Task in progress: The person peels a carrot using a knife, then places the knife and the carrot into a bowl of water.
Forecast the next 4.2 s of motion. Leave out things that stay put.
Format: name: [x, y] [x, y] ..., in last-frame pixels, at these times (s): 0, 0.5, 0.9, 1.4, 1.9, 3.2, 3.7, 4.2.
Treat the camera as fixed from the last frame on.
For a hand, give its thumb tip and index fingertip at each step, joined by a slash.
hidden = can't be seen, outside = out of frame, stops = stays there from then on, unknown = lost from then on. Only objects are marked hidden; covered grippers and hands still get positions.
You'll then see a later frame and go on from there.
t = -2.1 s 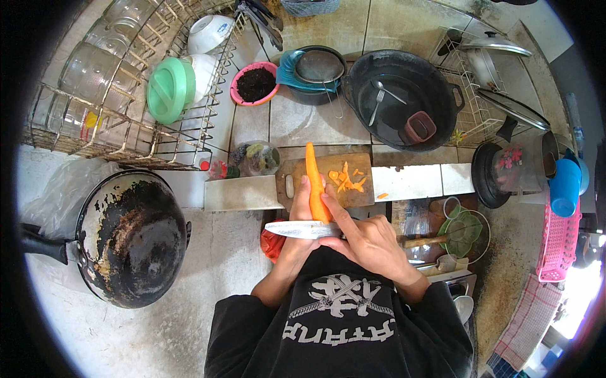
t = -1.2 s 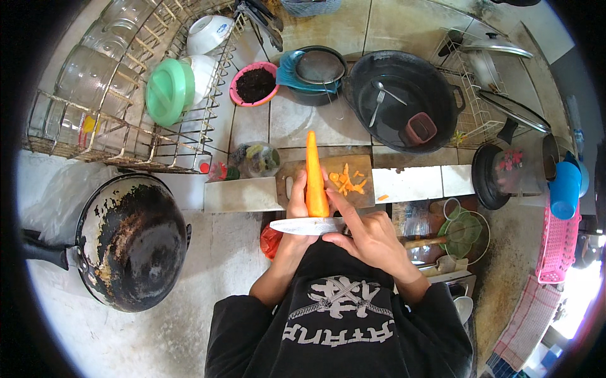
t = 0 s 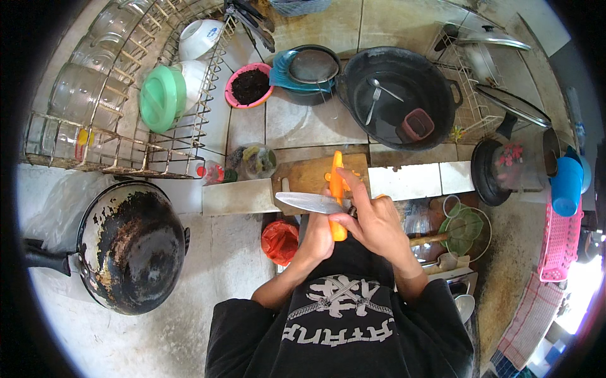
orange carrot: [337, 194] [316, 180] [323, 181] [319, 179] [325, 181] [322, 187] [330, 194] [328, 196]
kitchen knife: [327, 205] [321, 224] [324, 216] [323, 223] [326, 224] [324, 212] [323, 193] [324, 192]
left hand: [318, 192]/[337, 185] [305, 171]/[323, 174] [305, 181]/[329, 178] [305, 170]/[323, 176] [310, 172]/[330, 180] [301, 182]/[326, 191] [314, 194]/[333, 195] [312, 191]/[333, 195]
right hand: [331, 217]/[346, 170] [324, 237]/[335, 186] [325, 229]/[340, 180] [326, 236]/[340, 187] [330, 237]/[343, 188] [327, 226]/[341, 182] [324, 205]/[341, 161] [326, 204]/[343, 157]

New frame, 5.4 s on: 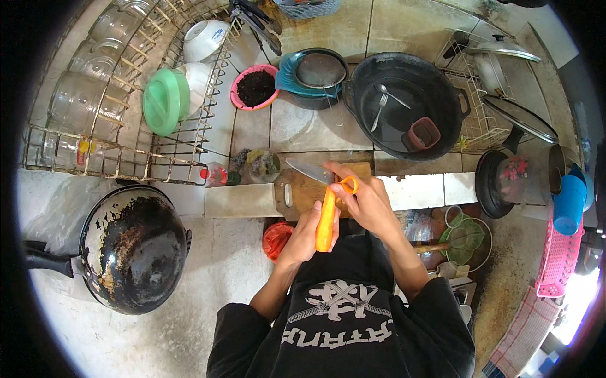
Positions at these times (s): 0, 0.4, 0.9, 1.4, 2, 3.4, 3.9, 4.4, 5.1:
orange carrot: [327, 217] [321, 209] [292, 200] [291, 199] [299, 195] [311, 201] [322, 208] [312, 199] [306, 195]
kitchen knife: [326, 176] [338, 170] [339, 191] [337, 200] [315, 238] [312, 240] [320, 217] [326, 223] [319, 241]
left hand: [316, 200]/[336, 221] [305, 198]/[332, 216] [278, 193]/[305, 200] [278, 192]/[304, 197] [283, 191]/[307, 193] [300, 205]/[313, 203] [308, 211]/[326, 213] [291, 200]/[326, 193] [285, 189]/[315, 195]
right hand: [333, 187]/[332, 166] [343, 177]/[347, 177] [341, 194]/[354, 199] [342, 202]/[357, 202] [317, 248]/[319, 214] [315, 252]/[324, 210] [322, 230]/[335, 193] [330, 235]/[343, 199] [320, 252]/[329, 215]

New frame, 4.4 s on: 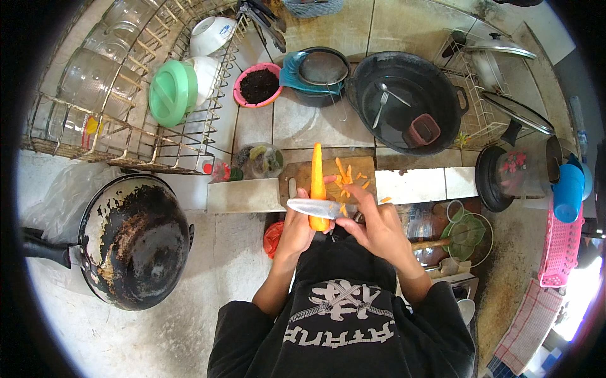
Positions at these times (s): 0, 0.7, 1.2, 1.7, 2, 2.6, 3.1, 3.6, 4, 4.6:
kitchen knife: [333, 211] [326, 229] [322, 230] [320, 230] [319, 229] [321, 230] [322, 233] [323, 235] [323, 234] [327, 228]
left hand: [298, 188]/[332, 183] [291, 179]/[321, 185] [296, 180]/[322, 187] [297, 182]/[320, 186] [303, 183]/[320, 188] [306, 183]/[325, 192] [307, 184]/[328, 196] [310, 184]/[329, 194] [315, 186]/[333, 200] [312, 189]/[334, 194]
right hand: [337, 223]/[349, 187] [327, 241]/[335, 203] [323, 243]/[333, 206] [322, 243]/[332, 204] [321, 242]/[332, 205] [323, 244]/[334, 205] [324, 247]/[335, 208] [325, 248]/[334, 209] [324, 249]/[334, 208] [328, 242]/[340, 203]

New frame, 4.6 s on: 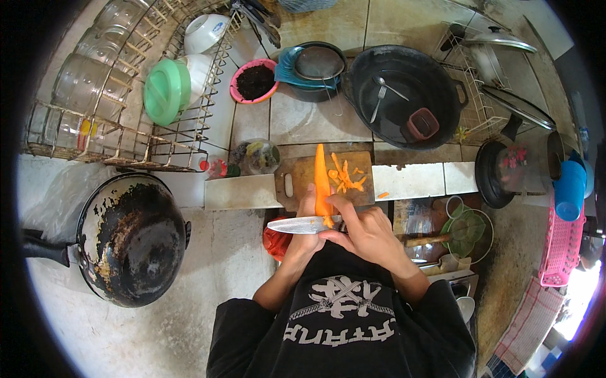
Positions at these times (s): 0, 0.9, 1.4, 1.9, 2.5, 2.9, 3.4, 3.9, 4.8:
orange carrot: [322, 187] [322, 184] [328, 187] [330, 189] [328, 193] [333, 203] [333, 210] [322, 201] [307, 183]
kitchen knife: [320, 224] [321, 215] [324, 206] [328, 197] [329, 201] [331, 194] [342, 168] [348, 165] [342, 169]
left hand: [306, 184]/[328, 190] [305, 191]/[330, 191] [310, 193]/[339, 191] [319, 197]/[338, 205] [316, 194]/[335, 209] [316, 196]/[343, 211] [319, 199]/[341, 223] [305, 194]/[330, 217] [289, 182]/[327, 182]
right hand: [321, 238]/[334, 198] [322, 227]/[334, 183] [326, 219]/[339, 175] [330, 208]/[344, 165] [329, 215]/[349, 158] [332, 207]/[355, 153] [345, 182]/[351, 155] [356, 171]/[356, 176] [350, 181]/[353, 172]

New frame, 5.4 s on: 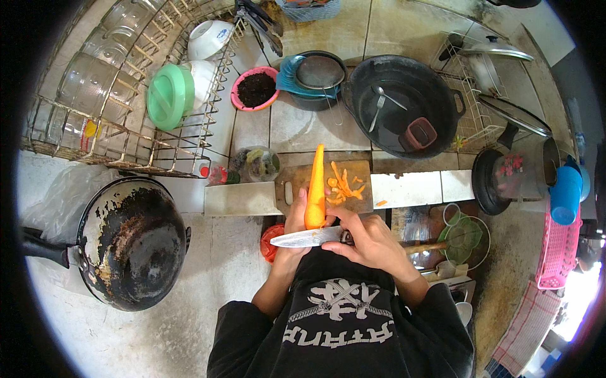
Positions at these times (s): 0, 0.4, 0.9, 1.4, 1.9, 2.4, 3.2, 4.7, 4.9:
orange carrot: [316, 190] [317, 192] [317, 191] [318, 190] [320, 189] [325, 191] [331, 197] [327, 199] [321, 199]
kitchen knife: [324, 236] [322, 236] [321, 232] [321, 232] [322, 226] [324, 226] [324, 224] [318, 220] [319, 219]
left hand: [296, 188]/[323, 194] [297, 191]/[323, 197] [301, 192]/[325, 198] [300, 191]/[325, 196] [300, 192]/[327, 195] [308, 197]/[332, 206] [319, 216]/[324, 202] [312, 213]/[330, 215] [306, 210]/[328, 213]
right hand: [326, 247]/[333, 208] [325, 249]/[333, 213] [320, 244]/[333, 207] [322, 243]/[333, 204] [320, 238]/[336, 200] [327, 239]/[347, 212] [326, 237]/[351, 219] [327, 232]/[328, 206] [329, 234]/[323, 210]

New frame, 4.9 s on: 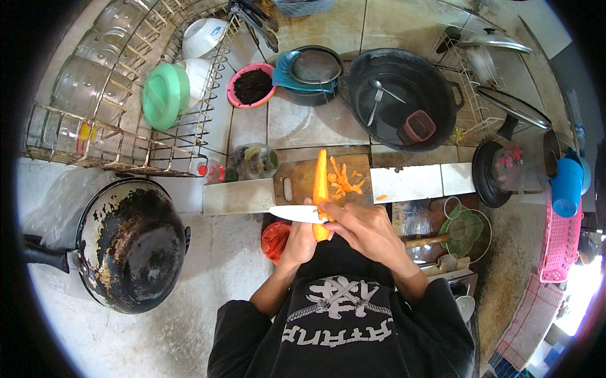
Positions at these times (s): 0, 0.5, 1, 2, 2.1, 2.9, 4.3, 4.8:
orange carrot: [321, 194] [314, 190] [304, 186] [301, 184] [301, 184] [292, 181] [305, 187] [313, 188]
kitchen knife: [319, 215] [332, 205] [343, 188] [340, 188] [340, 188] [340, 191] [312, 231] [315, 229]
left hand: [306, 205]/[328, 209] [299, 196]/[320, 207] [287, 186]/[314, 191] [299, 191]/[312, 184] [300, 192]/[312, 184] [293, 185]/[304, 180] [290, 188]/[315, 189] [296, 191]/[320, 194]
right hand: [329, 230]/[323, 205] [343, 218]/[340, 196] [345, 186]/[344, 180] [352, 185]/[355, 182] [351, 185]/[354, 182] [351, 188]/[354, 182] [320, 244]/[323, 210] [321, 241]/[327, 204]

